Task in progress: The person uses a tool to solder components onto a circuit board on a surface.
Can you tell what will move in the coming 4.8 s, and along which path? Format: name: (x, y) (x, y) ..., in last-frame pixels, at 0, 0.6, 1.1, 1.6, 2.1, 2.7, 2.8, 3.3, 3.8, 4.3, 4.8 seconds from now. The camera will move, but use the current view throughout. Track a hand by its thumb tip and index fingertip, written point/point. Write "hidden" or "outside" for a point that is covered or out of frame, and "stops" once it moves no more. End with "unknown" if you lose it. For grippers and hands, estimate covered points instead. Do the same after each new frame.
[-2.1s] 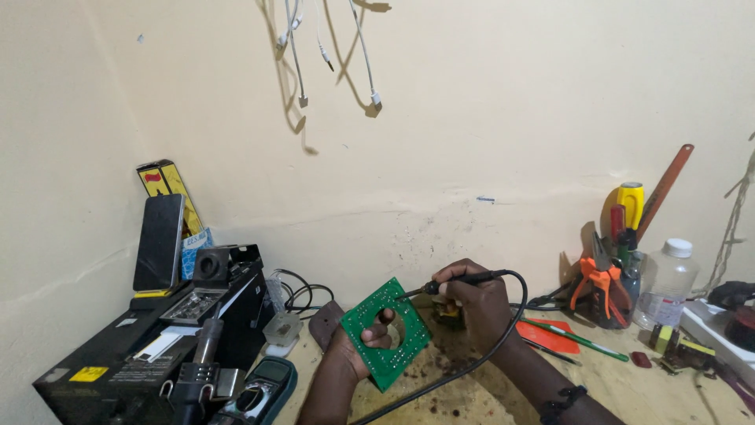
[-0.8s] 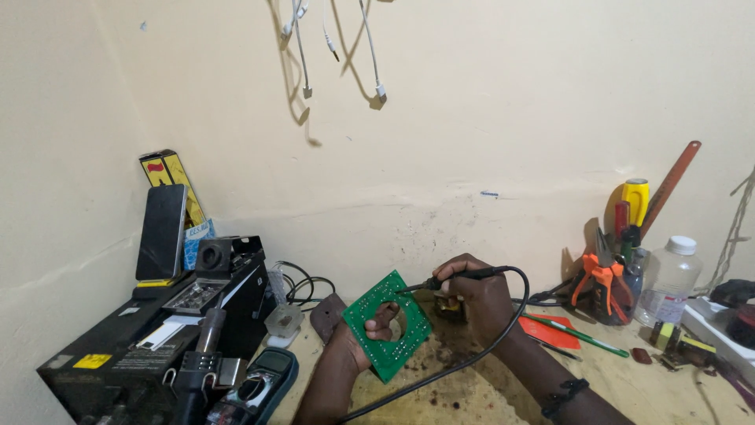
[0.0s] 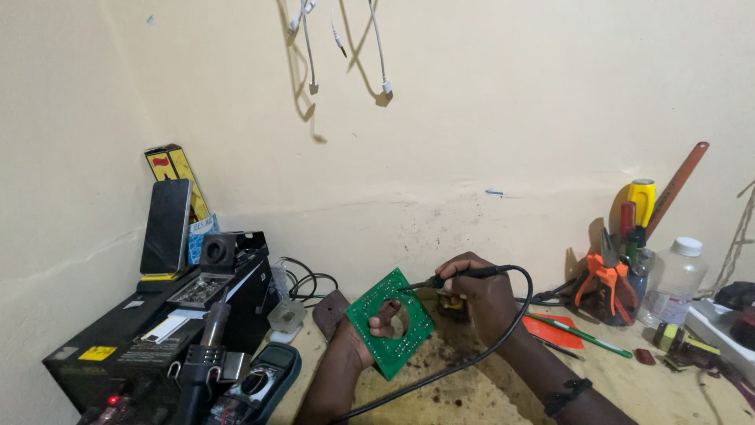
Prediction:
right hand: (444, 284)/(443, 277) (443, 281)/(443, 276) (442, 280)/(442, 277) (445, 282)/(444, 277) (446, 282)/(444, 274) (450, 271)/(456, 258) (450, 272)/(457, 259) (448, 275)/(455, 261) (449, 277)/(453, 264) stops

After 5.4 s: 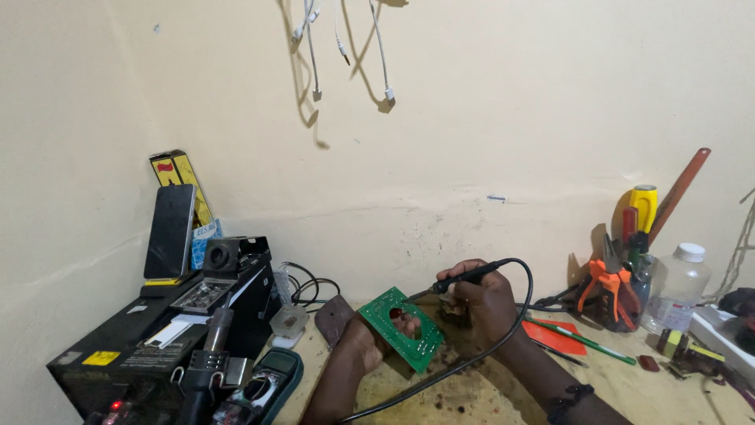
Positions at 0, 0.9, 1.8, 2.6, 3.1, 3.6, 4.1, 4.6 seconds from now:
green circuit board: (401, 327) (399, 329) (391, 333) (260, 420) (260, 420) (260, 420) (260, 420) (380, 358)
black soldering iron: (458, 279) (457, 279) (458, 275) (452, 261) (323, 301) (287, 331) (457, 270) (450, 276)
small red-brown capacitor: hidden hidden (358, 293) hidden hidden (610, 387) stops
left hand: (375, 300)/(385, 293) (371, 299)/(380, 293) (347, 290)/(351, 287) (395, 300)/(395, 290) (427, 364)/(427, 347) (444, 344)/(450, 335) (390, 311)/(400, 312) (415, 359)/(387, 309)
right hand: (448, 288)/(451, 274) (448, 289)/(451, 276) (453, 283)/(456, 272) (440, 259)/(444, 255) (309, 302)/(312, 297) (273, 333)/(276, 326) (441, 265)/(447, 265) (437, 272)/(442, 270)

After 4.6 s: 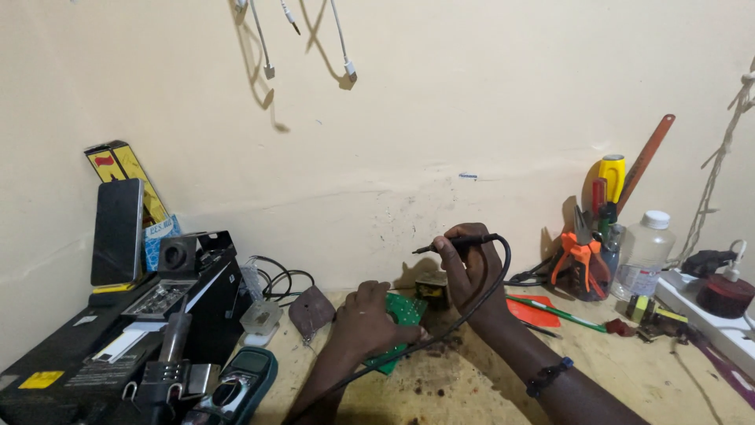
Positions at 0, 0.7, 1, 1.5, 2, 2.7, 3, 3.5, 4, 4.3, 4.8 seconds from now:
green circuit board: (395, 327) (356, 306) (358, 308) (363, 296) (369, 313) (375, 301) (389, 310) (395, 323) stops
black soldering iron: (455, 243) (443, 256) (449, 254) (433, 249) (422, 260) (436, 254) (452, 248) (437, 254) (440, 252) (434, 265) (460, 261)
left hand: (420, 329)/(387, 282) (343, 249)/(373, 261) (346, 249)/(360, 276) (355, 263)/(373, 253) (373, 270)/(351, 246) (370, 272)/(354, 260) (372, 273)/(362, 280) (399, 305)/(400, 283) (392, 295)/(390, 276) (384, 288)/(348, 289) (355, 274)/(352, 283)
right hand: (442, 240)/(446, 239) (432, 255)/(442, 246) (436, 253)/(443, 244) (436, 266)/(422, 258) (385, 316)/(411, 258) (411, 290)/(419, 256) (433, 275)/(439, 244) (422, 289)/(420, 259) (423, 283)/(425, 256) (422, 277)/(420, 253) (473, 233)/(451, 260)

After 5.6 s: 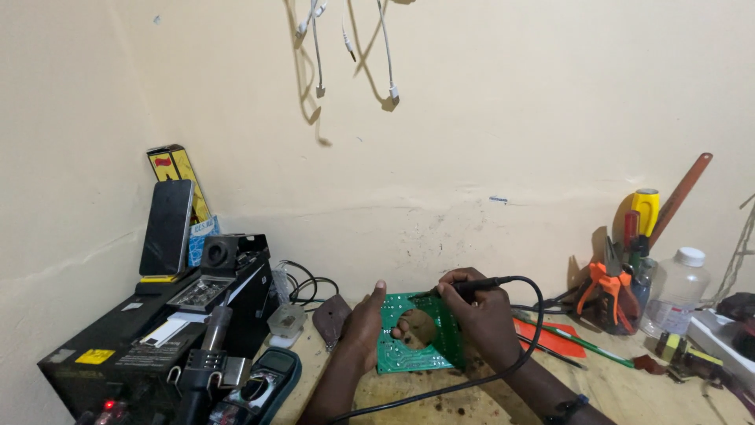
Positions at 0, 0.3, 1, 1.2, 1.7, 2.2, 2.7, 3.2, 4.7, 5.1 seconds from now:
left hand: (381, 282)/(373, 290) (382, 284)/(375, 289) (378, 286)/(376, 294) (378, 289)/(380, 297) (379, 287)/(388, 305) (377, 286)/(382, 295) (378, 288)/(383, 311) (377, 288)/(386, 311) (378, 288)/(387, 300) (377, 288)/(380, 299)
right hand: (442, 285)/(439, 293) (439, 287)/(436, 292) (435, 290)/(434, 291) (434, 292)/(433, 291) (435, 290)/(432, 290) (435, 293)/(431, 293) (437, 292)/(434, 289) (432, 297)/(428, 293) stops

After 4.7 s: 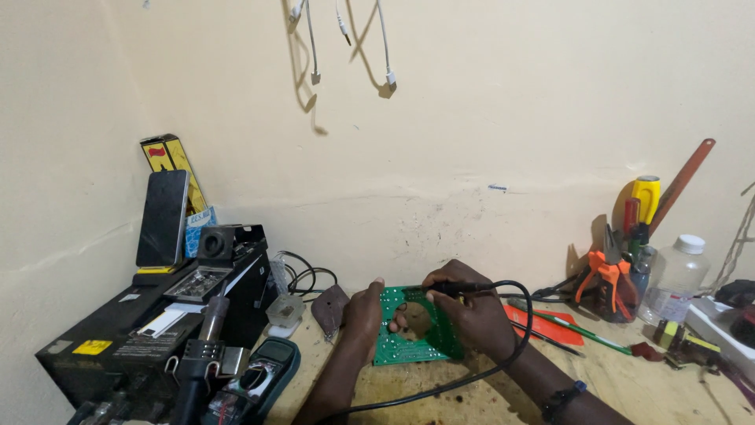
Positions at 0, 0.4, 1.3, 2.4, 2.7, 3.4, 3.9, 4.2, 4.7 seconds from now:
green circuit board: (415, 325) (415, 325) (420, 361) (420, 361) (420, 361) (419, 350) (407, 340) stops
black soldering iron: (451, 287) (449, 287) (388, 272) (383, 280) (434, 256) (468, 279) (457, 289) (453, 294) (449, 295)
left hand: (378, 279)/(387, 291) (377, 279)/(380, 290) (320, 298)/(330, 297) (326, 294)/(328, 310) (328, 306)/(334, 306) (413, 325)/(397, 299) (391, 300)/(396, 304) (387, 298)/(385, 303) (378, 287)/(372, 297)
right hand: (428, 289)/(423, 286) (428, 291)/(425, 286) (370, 276)/(372, 279) (362, 291)/(363, 290) (419, 265)/(418, 272) (450, 279)/(451, 277) (439, 290)/(440, 291) (430, 297)/(431, 298) (428, 300)/(426, 295)

